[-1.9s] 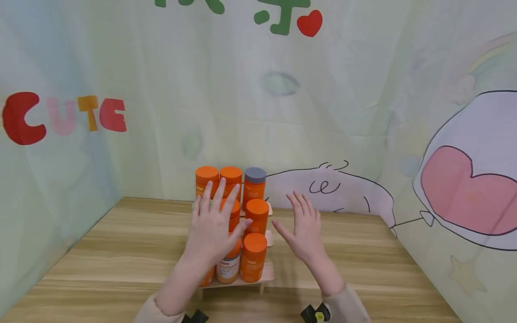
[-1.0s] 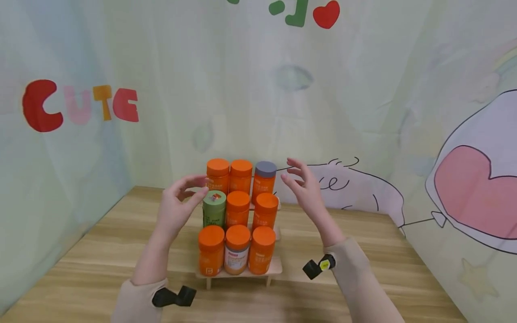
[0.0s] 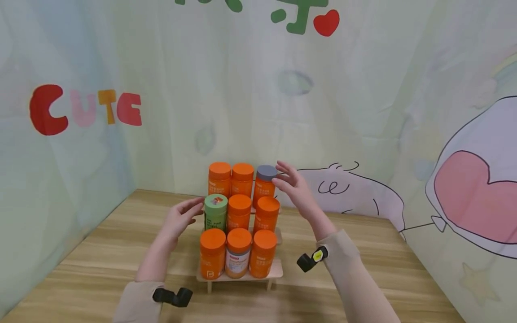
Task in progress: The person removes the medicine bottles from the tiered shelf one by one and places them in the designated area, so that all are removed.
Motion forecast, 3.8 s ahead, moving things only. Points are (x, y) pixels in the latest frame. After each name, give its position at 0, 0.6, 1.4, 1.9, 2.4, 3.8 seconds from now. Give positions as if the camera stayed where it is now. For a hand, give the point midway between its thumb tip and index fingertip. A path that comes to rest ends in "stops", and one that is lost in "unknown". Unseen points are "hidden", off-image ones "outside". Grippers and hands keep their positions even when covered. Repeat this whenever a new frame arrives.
orange bottle with gray lid: (265, 184) (265, 183) (291, 183) (299, 209) (291, 229) (286, 235)
right hand: (265, 171) (258, 173) (284, 171) (292, 196) (282, 217) (285, 217)

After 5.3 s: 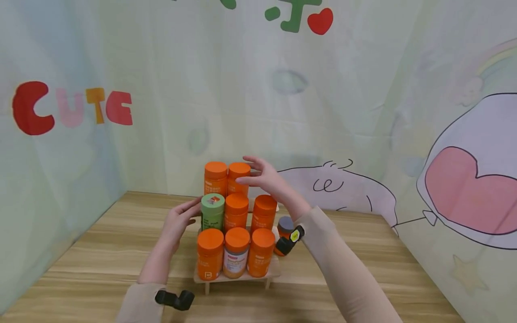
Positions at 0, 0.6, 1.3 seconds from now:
orange bottle with orange lid: (238, 181) (239, 181) (254, 173)
right hand: (230, 167) (228, 172) (247, 162)

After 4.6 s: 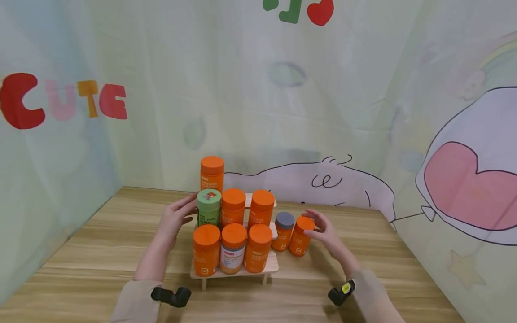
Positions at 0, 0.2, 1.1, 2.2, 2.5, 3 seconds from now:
orange bottle with orange lid: (212, 175) (212, 175) (212, 175) (213, 176) (213, 176) (228, 170)
right hand: (295, 218) (295, 210) (239, 153) (200, 169) (200, 169) (217, 158)

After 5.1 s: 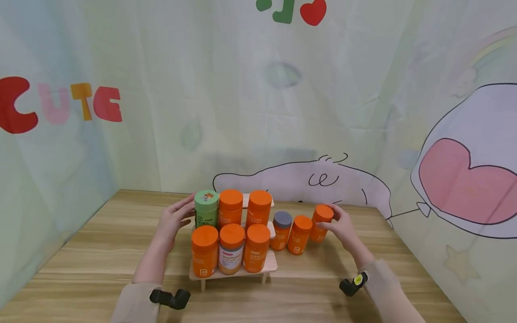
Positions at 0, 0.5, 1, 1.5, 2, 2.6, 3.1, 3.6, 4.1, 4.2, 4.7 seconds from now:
orange bottle with orange lid: (258, 210) (258, 210) (258, 210) (258, 210) (258, 210) (258, 210) (259, 210) (263, 209) (293, 202) (303, 200) (341, 200)
right hand: (309, 212) (307, 221) (307, 222) (309, 201) (278, 187) (254, 192) (248, 200) (253, 198) (284, 189) (293, 188) (331, 188)

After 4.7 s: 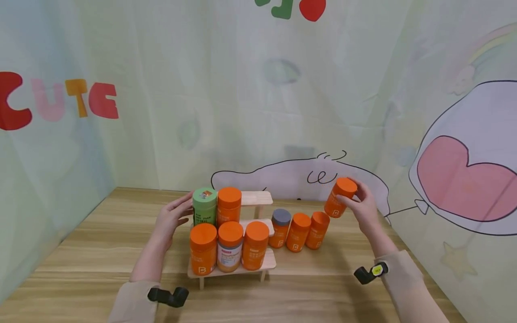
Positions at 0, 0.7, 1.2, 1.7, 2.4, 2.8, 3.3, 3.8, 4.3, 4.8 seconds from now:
orange bottle with orange lid: (340, 197) (342, 221) (337, 231) stops
right hand: (330, 186) (331, 208) (326, 219) (326, 220) (329, 208) (321, 191) (294, 173) (258, 172) (226, 187) (219, 198)

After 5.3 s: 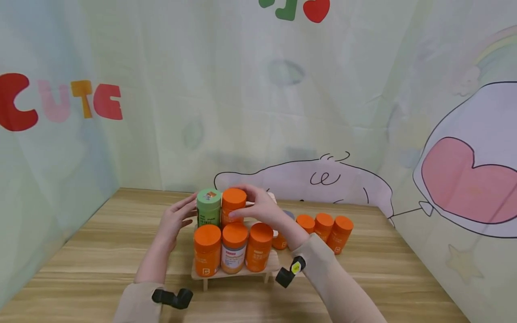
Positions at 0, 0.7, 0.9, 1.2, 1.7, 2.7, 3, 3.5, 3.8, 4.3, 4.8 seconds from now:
orange bottle with orange lid: (233, 208) (258, 202) (272, 199) (294, 197) (331, 197) (365, 217) (362, 229) (359, 237) stops
right hand: (221, 200) (247, 189) (261, 185) (283, 183) (320, 184) (355, 204) (352, 215) (348, 223) (348, 224) (348, 226) (353, 206)

